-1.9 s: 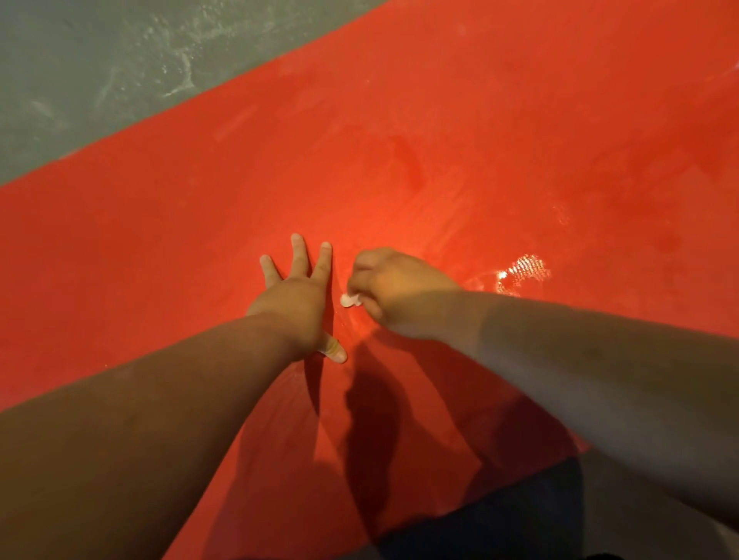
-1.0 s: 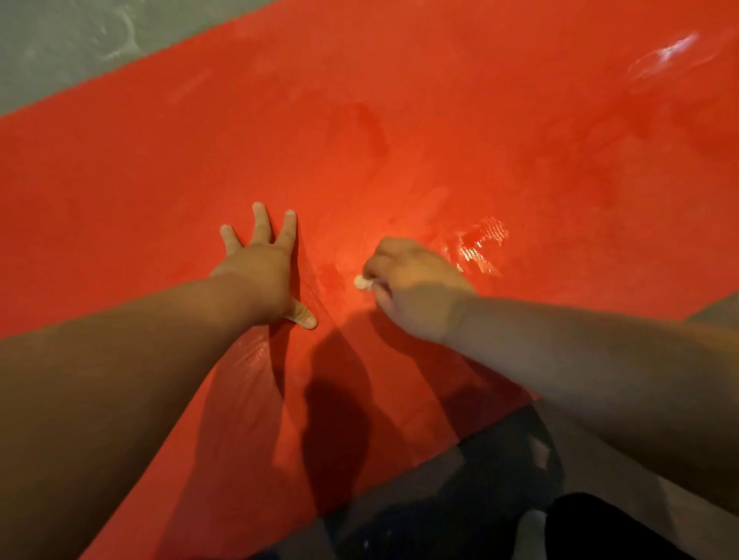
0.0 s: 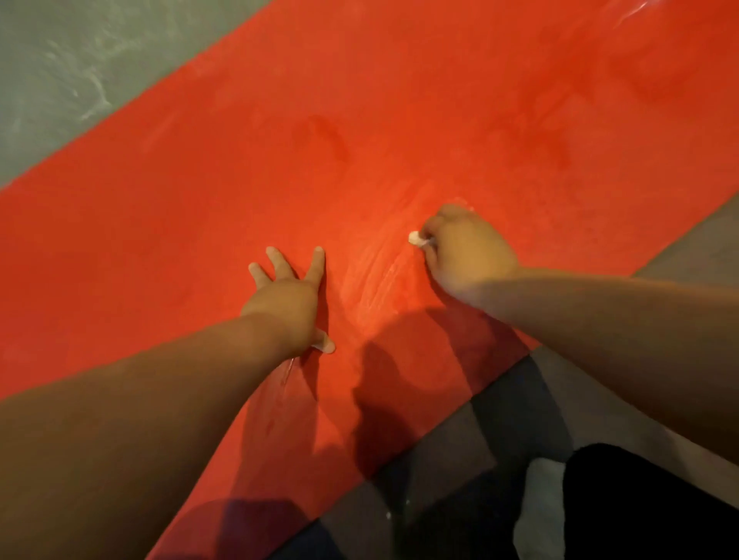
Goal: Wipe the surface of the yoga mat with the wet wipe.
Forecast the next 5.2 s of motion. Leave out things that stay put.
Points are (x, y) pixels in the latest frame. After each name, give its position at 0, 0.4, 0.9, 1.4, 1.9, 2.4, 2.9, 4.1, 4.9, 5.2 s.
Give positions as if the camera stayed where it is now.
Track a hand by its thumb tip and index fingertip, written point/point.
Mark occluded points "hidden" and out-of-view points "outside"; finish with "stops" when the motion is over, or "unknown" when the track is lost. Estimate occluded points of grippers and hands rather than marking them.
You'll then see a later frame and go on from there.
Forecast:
crumpled white wet wipe: (417, 239) (457, 195) (417, 214) (416, 232) (414, 284) (368, 326) (373, 342) (440, 322) (450, 267) (468, 284)
left hand: (334, 350)/(319, 244) (330, 348)/(320, 241) (332, 349)/(319, 241) (329, 348)/(317, 241) (328, 348)/(320, 238) (328, 348)/(320, 236) (328, 349)/(321, 236) (350, 369)/(363, 249) (351, 367)/(369, 246) (351, 368)/(368, 245)
right hand: (432, 243)/(425, 239) (471, 197)/(465, 195) (429, 211)/(422, 211) (428, 227)/(418, 225) (427, 281)/(423, 287) (389, 331)/(383, 332) (392, 345)/(387, 345) (455, 320)/(442, 319) (456, 266)/(462, 265) (480, 284)/(472, 282)

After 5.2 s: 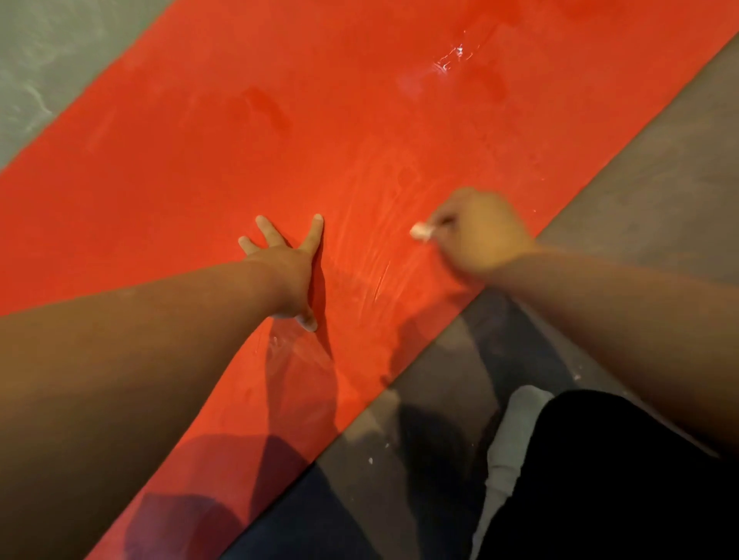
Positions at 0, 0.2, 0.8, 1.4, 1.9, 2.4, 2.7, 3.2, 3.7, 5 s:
crumpled white wet wipe: (421, 231) (422, 248) (413, 296) (397, 339) (433, 283) (445, 268) (462, 255) (458, 272) (405, 332) (365, 121)
left hand: (318, 329)/(317, 207) (343, 332)/(318, 212) (345, 333)/(325, 207) (342, 337)/(327, 208) (338, 336)/(324, 207) (341, 333)/(324, 205) (341, 334)/(324, 205) (345, 331)/(322, 204) (344, 334)/(325, 206) (308, 260)/(283, 179)
right hand: (433, 228)/(426, 229) (437, 245)/(426, 243) (426, 295)/(418, 292) (410, 333)/(406, 332) (449, 277)/(444, 272) (468, 268)/(450, 259) (488, 256)/(471, 246) (485, 277)/(468, 269) (414, 334)/(419, 329) (375, 115)/(375, 116)

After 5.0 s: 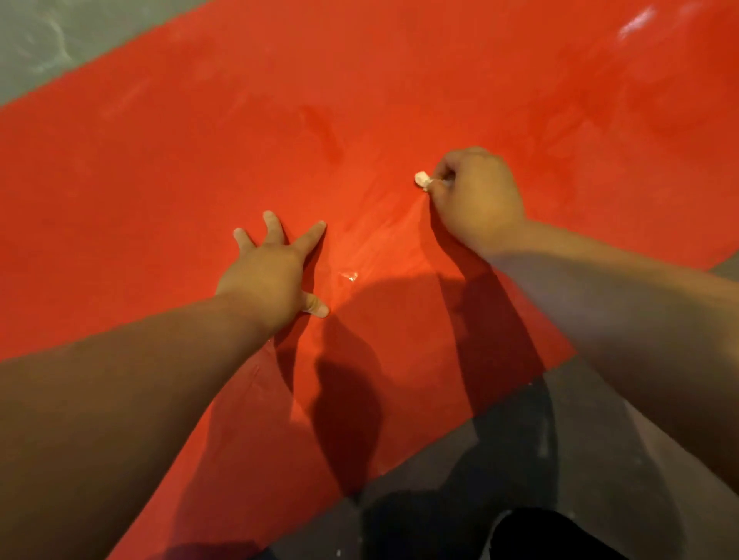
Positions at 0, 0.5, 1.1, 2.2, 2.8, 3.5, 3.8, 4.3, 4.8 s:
crumpled white wet wipe: (424, 180) (413, 116) (347, 116) (357, 147) (350, 163) (202, 47) (288, 134) (299, 41) (266, 40)
left hand: (325, 310)/(321, 216) (320, 291)/(296, 209) (258, 282)/(249, 168) (355, 149)/(356, 155) (345, 166)/(344, 176) (184, 50)/(197, 47) (272, 144)/(288, 143) (284, 71)/(293, 38) (241, 59)/(206, 18)
right hand: (437, 178)/(436, 178) (427, 111)/(429, 113) (357, 113)/(360, 117) (387, 126)/(380, 96) (387, 127)/(380, 95) (321, 88)/(329, 54) (321, 87)/(331, 53) (322, 90)/(334, 59) (267, 38)/(274, 38)

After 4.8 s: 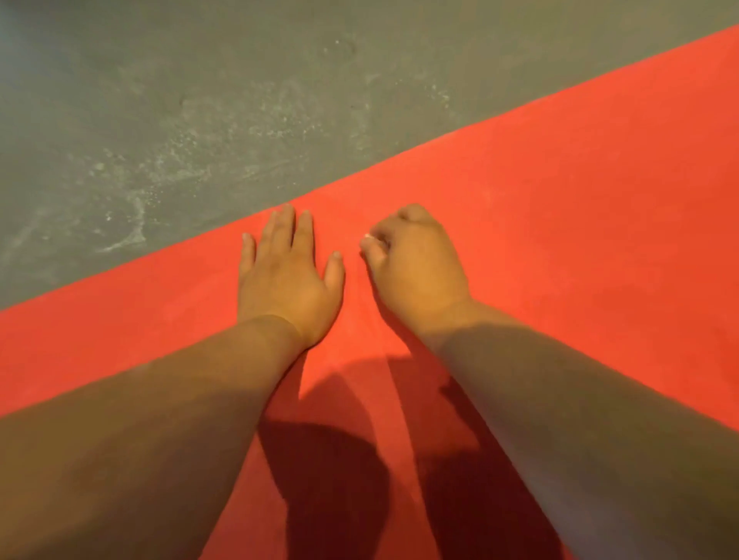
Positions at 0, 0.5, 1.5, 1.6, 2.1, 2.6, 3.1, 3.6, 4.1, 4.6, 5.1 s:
crumpled white wet wipe: (368, 237) (331, 238) (367, 235) (430, 214) (384, 332) (448, 377) (497, 393) (581, 365) (643, 371) (736, 392) outside
left hand: (335, 251)/(301, 206) (332, 250)/(299, 201) (322, 241)/(303, 199) (321, 239)/(303, 199) (323, 254)/(313, 221) (404, 451)/(397, 308) (397, 444)/(390, 312) (448, 559)/(435, 387) (437, 557)/(427, 383) outside/(537, 409) outside/(566, 413)
right hand: (372, 237)/(376, 232) (347, 244)/(343, 243) (383, 247)/(377, 243) (443, 211)/(436, 203) (405, 335)/(395, 326) (471, 389)/(452, 376) (511, 407)/(497, 393) (605, 379)/(573, 370) (659, 390)/(636, 382) outside/(728, 393) outside

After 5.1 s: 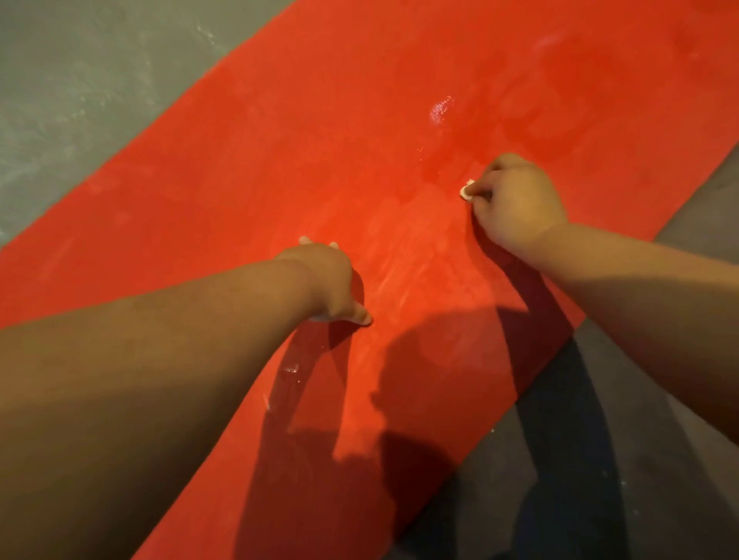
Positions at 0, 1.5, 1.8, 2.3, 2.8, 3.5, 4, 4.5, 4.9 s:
crumpled white wet wipe: (466, 191) (506, 203) (421, 323) (451, 323) (465, 339) (498, 337) (475, 378) (473, 368) (571, 255)
left hand: (375, 313)/(330, 241) (382, 332)/(374, 235) (385, 330)/(376, 234) (416, 352)/(425, 250) (412, 353)/(428, 253) (414, 353)/(432, 251) stops
right hand: (480, 192)/(471, 189) (514, 205)/(507, 198) (432, 343)/(421, 345) (458, 342)/(449, 342) (477, 361)/(463, 358) (509, 354)/(498, 351) (489, 404)/(479, 401) (493, 389)/(474, 383) (582, 262)/(572, 253)

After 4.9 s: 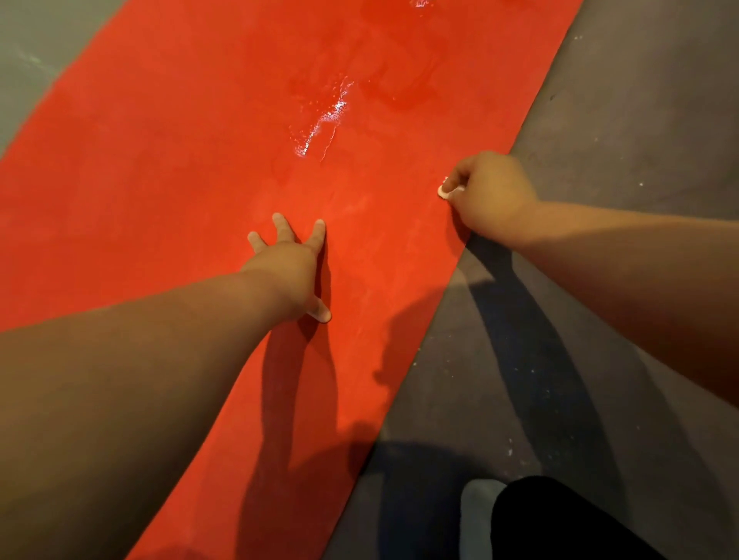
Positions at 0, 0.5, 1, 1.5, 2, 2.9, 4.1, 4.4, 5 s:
crumpled white wet wipe: (445, 189) (444, 217) (465, 200) (354, 131) (322, 106) (289, 128) (262, 121) (252, 237) (221, 145)
left hand: (325, 320)/(320, 215) (314, 307)/(320, 219) (302, 316)/(310, 210) (295, 315)/(303, 200) (315, 277)/(226, 199) (286, 276)/(226, 195) (272, 291)/(191, 231) stops
right hand: (454, 193)/(446, 187) (448, 210)/(454, 215) (471, 193)/(469, 190) (370, 126)/(363, 130) (336, 96)/(324, 103) (303, 117)/(292, 126) (278, 114)/(264, 119) (268, 223)/(251, 236) (236, 138)/(220, 145)

